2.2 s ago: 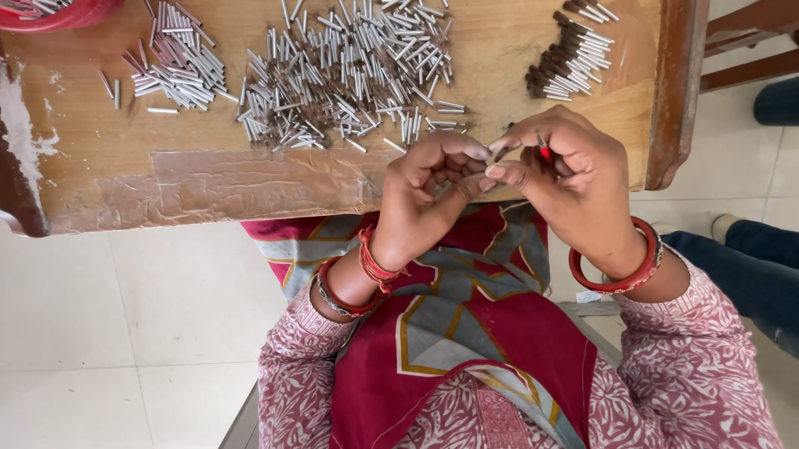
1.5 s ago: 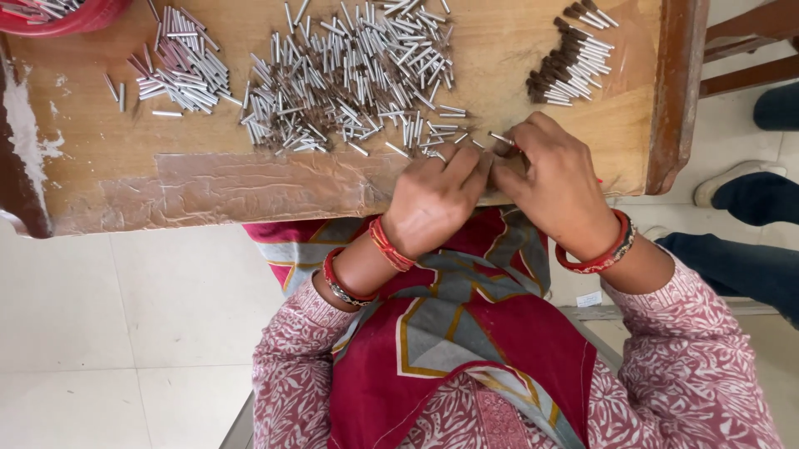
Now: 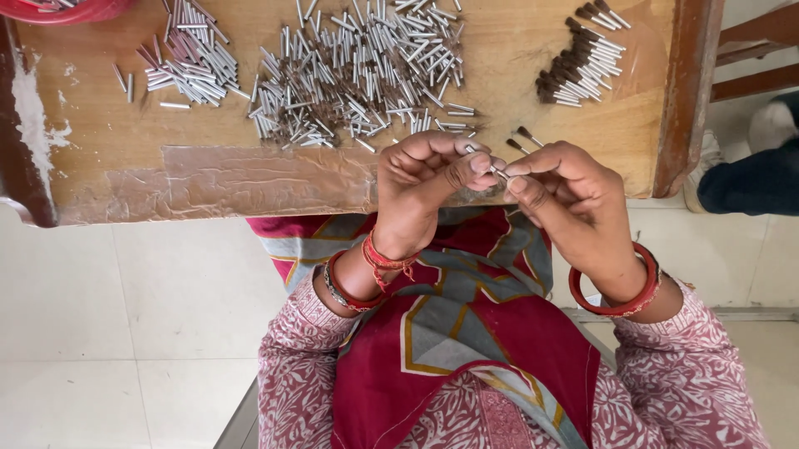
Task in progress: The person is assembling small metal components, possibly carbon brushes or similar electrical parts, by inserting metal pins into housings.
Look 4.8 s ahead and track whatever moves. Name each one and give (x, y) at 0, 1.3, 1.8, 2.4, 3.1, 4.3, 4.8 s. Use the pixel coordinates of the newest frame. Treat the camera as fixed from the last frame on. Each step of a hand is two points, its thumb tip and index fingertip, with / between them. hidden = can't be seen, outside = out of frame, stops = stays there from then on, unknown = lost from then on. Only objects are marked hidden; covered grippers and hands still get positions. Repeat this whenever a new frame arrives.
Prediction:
red-handled tool with metal tip: (504, 176) (558, 161) (545, 165) (515, 109) (515, 155) (552, 148) (542, 155)
metal ferrule with brown bristles: (478, 155) (503, 176) (514, 180) hidden hidden hidden hidden
metal ferrule with brown bristles: hidden hidden hidden (457, 137) (473, 144) (496, 163) (514, 175)
left hand: (471, 163)/(470, 149) (496, 190)/(497, 181) (495, 214)/(509, 197) (464, 143)/(444, 115) (459, 151)/(459, 137) (490, 180)/(489, 168) (487, 207)/(501, 190)
right hand: (520, 185)/(517, 173) (513, 174)/(520, 168) (517, 175)/(524, 172) (488, 125)/(496, 111) (528, 161)/(519, 144) (505, 162)/(515, 159) (511, 165)/(525, 166)

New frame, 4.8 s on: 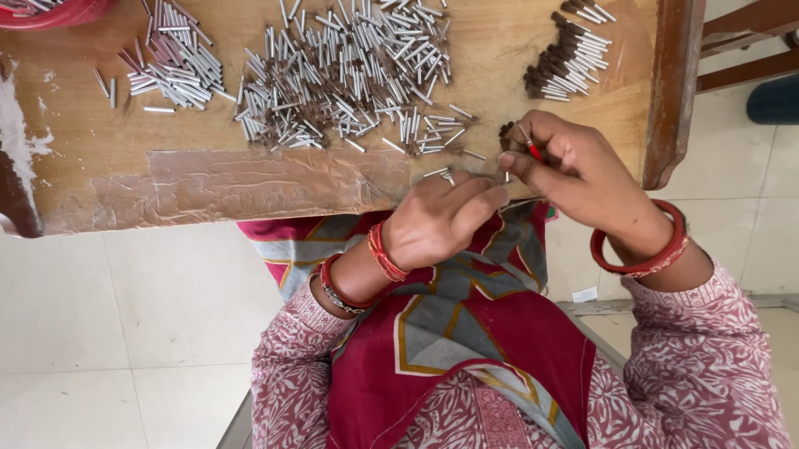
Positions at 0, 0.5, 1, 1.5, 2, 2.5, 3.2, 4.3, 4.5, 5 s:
red-handled tool with metal tip: (534, 151) (525, 112) (546, 117) (496, 149) (490, 157) (534, 148) (553, 141) (538, 158) (541, 154) (516, 105)
metal ferrule with brown bristles: hidden (457, 130) (472, 126) (467, 137) (468, 140) (486, 149) (488, 158) (493, 166) (515, 173) hidden
left hand: (481, 204)/(493, 187) (465, 144)/(451, 131) (459, 130)/(458, 120) (449, 140)/(451, 127) (462, 157)/(456, 142) (477, 163)/(472, 148) (481, 172)/(482, 159) (481, 184)/(466, 159) (496, 229)/(509, 209) (446, 155)/(436, 143)
right hand: (503, 161)/(517, 162) (474, 121)/(488, 114) (509, 111)/(509, 96) (512, 154)/(503, 140) (502, 166)/(499, 155) (498, 156)/(503, 140) (508, 154)/(511, 142) (501, 174)/(505, 165) (514, 165)/(525, 165) (471, 122)/(475, 110)

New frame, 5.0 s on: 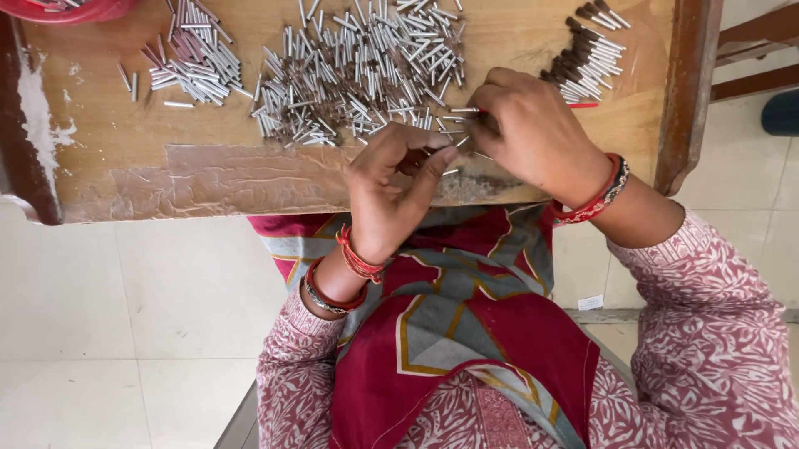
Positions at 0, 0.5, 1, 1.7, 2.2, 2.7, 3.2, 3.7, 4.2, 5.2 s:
red-handled tool with metal tip: (524, 109) (520, 181) (494, 159) (483, 167) (547, 159) (541, 159) (549, 124) (523, 154) (505, 154) (492, 181)
metal ferrule with brown bristles: (457, 145) (489, 161) (466, 146) (437, 120) (491, 167) (496, 163) (520, 135) hidden hidden hidden
metal ferrule with brown bristles: hidden hidden hidden hidden hidden hidden hidden (473, 139) (463, 150) (473, 163)
left hand: (454, 157)/(445, 144) (474, 168)/(472, 157) (461, 153)/(462, 140) (438, 139)/(429, 118) (487, 183)/(487, 173) (489, 188)/(488, 160) (498, 229)/(500, 214) (468, 156)/(460, 137) (453, 158)/(449, 146) (468, 177)/(460, 162)
right hand: (479, 125)/(483, 113) (528, 112)/(493, 101) (508, 167)/(499, 153) (503, 174)/(500, 165) (501, 169)/(505, 163) (503, 172)/(514, 162) (527, 143)/(538, 125) (490, 157)/(495, 138) (517, 161)/(506, 141) (502, 182)/(500, 175)

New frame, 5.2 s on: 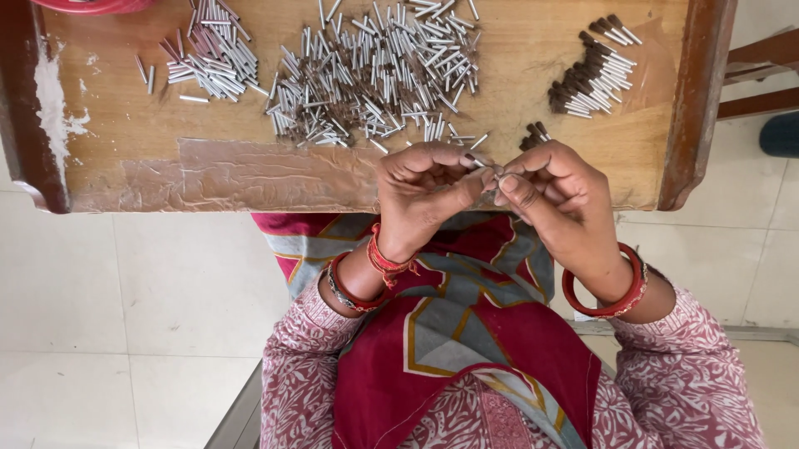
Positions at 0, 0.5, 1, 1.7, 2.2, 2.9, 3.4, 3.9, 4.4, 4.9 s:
red-handled tool with metal tip: (499, 182) (548, 158) (553, 154) (552, 173) (551, 175) (551, 180) (550, 195) (549, 198) (548, 202) (560, 199)
metal ferrule with brown bristles: (481, 163) (499, 161) (502, 162) hidden hidden hidden hidden hidden hidden hidden
metal ferrule with brown bristles: hidden hidden hidden (489, 158) (512, 185) (485, 163) (470, 165) (473, 166) (453, 158) (405, 205)
left hand: (475, 177)/(469, 162) (485, 175)/(488, 158) (494, 184)/(495, 168) (470, 189)/(489, 170) (497, 183)/(497, 174) (477, 168)/(475, 155) (467, 165)/(456, 163) (463, 164)/(458, 163) (447, 158)/(442, 157) (409, 218)/(403, 204)
right hand: (509, 184)/(508, 177) (513, 164)/(516, 147) (506, 165)/(515, 155) (506, 175)/(521, 162) (551, 126)/(503, 115) (507, 184)/(516, 180) (494, 213)/(506, 185) (520, 191)/(534, 187) (513, 205)/(518, 203) (521, 202)/(530, 198)

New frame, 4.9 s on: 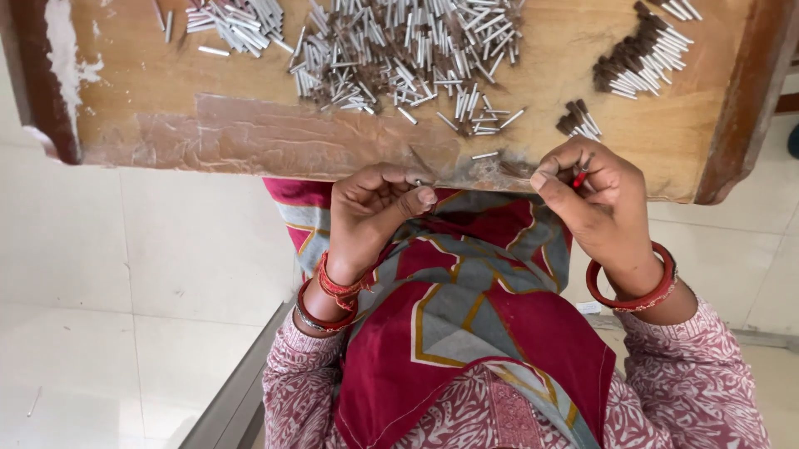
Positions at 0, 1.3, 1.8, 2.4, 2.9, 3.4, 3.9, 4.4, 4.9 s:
red-handled tool with metal tip: (579, 181) (662, 230) (618, 119) (629, 117) (571, 135) (524, 149) (580, 142) (566, 145) (558, 103)
metal ferrule with brown bristles: (418, 182) (394, 156) hidden hidden hidden hidden hidden hidden hidden
metal ferrule with brown bristles: hidden hidden hidden (513, 115) (493, 129) (502, 130) (517, 152) (515, 154) hidden
left hand: (422, 196)/(417, 181) (396, 171)/(398, 156) (394, 119)/(380, 88) (506, 129)/(504, 107) (486, 132)/(487, 121) (497, 145)/(494, 131) (507, 163)/(508, 152) (515, 170)/(500, 142) (468, 153)/(482, 139)
right hand: (538, 183)/(547, 179) (633, 231)/(661, 214) (551, 134)/(539, 114) (526, 151)/(541, 124) (556, 143)/(545, 122) (537, 162)/(541, 149) (528, 153)/(535, 142) (531, 154)/(537, 149) (502, 113)/(495, 94)

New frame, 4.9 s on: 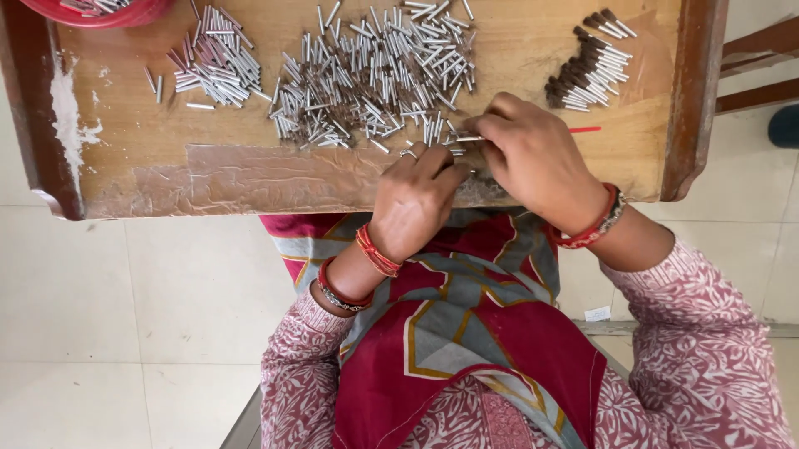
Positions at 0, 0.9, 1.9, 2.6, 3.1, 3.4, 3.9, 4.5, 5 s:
red-handled tool with metal tip: (531, 133) (539, 198) (499, 185) (495, 183) (554, 169) (549, 165) (563, 154) (525, 202) (504, 181)
metal ferrule with brown bristles: (456, 152) (492, 178) (478, 174) (457, 141) (500, 180) (504, 169) (541, 147) (536, 146) (532, 145)
metal ferrule with brown bristles: hidden hidden hidden hidden hidden hidden hidden (496, 186) (477, 166)
left hand: (453, 182)/(464, 169) (477, 183)/(479, 170) (473, 181)/(470, 165) (460, 167)/(455, 147) (493, 196)/(495, 182) (496, 193)/(491, 170) (465, 207)/(471, 195) (489, 195)/(488, 180) (464, 174)/(461, 160)
right hand: (481, 145)/(472, 128) (509, 188)/(516, 161) (519, 193)/(511, 180) (514, 193)/(512, 182) (508, 181)/(511, 173) (506, 178)/(514, 168) (527, 161)/(538, 151) (518, 156)/(496, 134) (516, 187)/(510, 174)

